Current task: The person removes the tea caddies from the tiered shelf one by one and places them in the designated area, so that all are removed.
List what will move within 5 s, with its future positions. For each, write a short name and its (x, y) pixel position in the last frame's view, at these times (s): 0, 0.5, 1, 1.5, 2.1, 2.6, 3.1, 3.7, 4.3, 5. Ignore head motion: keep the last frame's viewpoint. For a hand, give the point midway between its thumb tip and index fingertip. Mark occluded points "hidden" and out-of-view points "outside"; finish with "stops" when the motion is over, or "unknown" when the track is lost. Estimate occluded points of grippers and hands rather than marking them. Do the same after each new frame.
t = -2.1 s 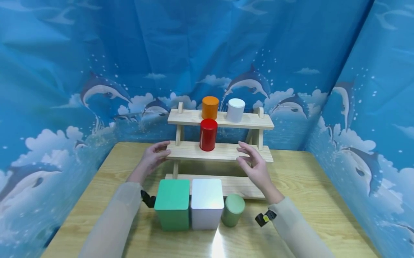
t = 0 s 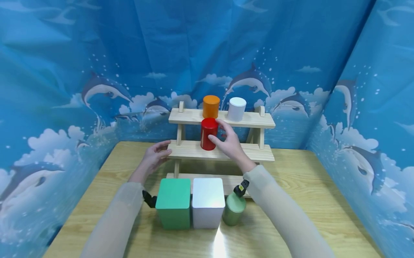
red cylindrical tea caddy: (209, 134) (209, 134) (208, 137) (209, 139) (214, 142) (217, 143) (222, 146) (229, 149) (238, 154) (247, 163)
right hand: (212, 128) (208, 128) (208, 130) (209, 131) (215, 132) (219, 134) (225, 137) (234, 140) (243, 146) (252, 156)

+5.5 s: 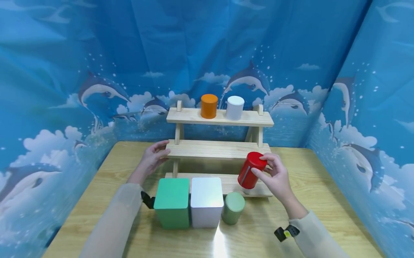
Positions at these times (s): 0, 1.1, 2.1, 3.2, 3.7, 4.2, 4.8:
red cylindrical tea caddy: (252, 171) (260, 195) (255, 205) stops
right hand: (257, 163) (264, 190) (258, 203) (262, 199) (268, 193) (270, 185) (267, 172)

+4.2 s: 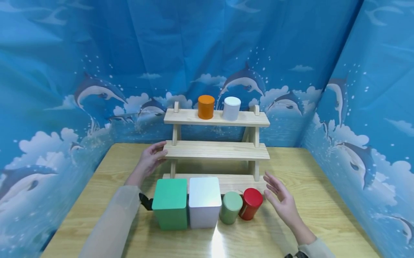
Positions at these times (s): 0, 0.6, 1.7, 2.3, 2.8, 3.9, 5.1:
right hand: (266, 184) (264, 171) (258, 148) (251, 131) (246, 119) (236, 102) (231, 105)

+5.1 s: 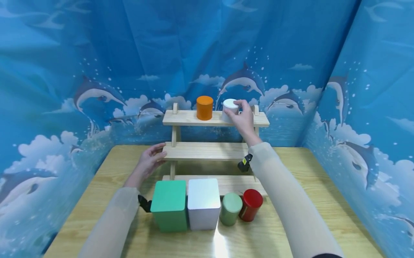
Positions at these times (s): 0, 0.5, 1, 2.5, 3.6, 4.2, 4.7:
white cylindrical tea caddy: (230, 110) (231, 113) (233, 116) (239, 135) (252, 150) (259, 158) (265, 167)
right hand: (229, 105) (230, 107) (232, 109) (239, 130) (255, 145) (263, 155) (270, 164)

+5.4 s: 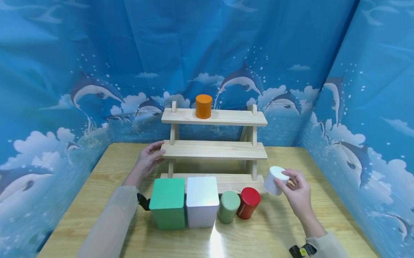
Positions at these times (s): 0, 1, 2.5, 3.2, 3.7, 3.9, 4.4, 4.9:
white cylindrical tea caddy: (276, 181) (270, 201) (266, 204) stops
right hand: (279, 178) (272, 197) (268, 205) (275, 196) (273, 187) (270, 184) (267, 175) (261, 167)

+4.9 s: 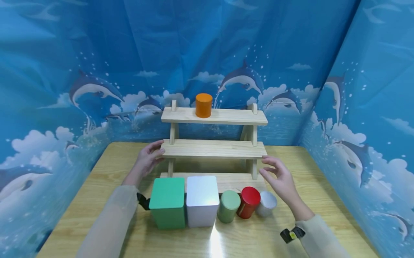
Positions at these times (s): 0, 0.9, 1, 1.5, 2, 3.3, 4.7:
right hand: (261, 167) (249, 152) (247, 149) (236, 139) (228, 131) (209, 107) (202, 101)

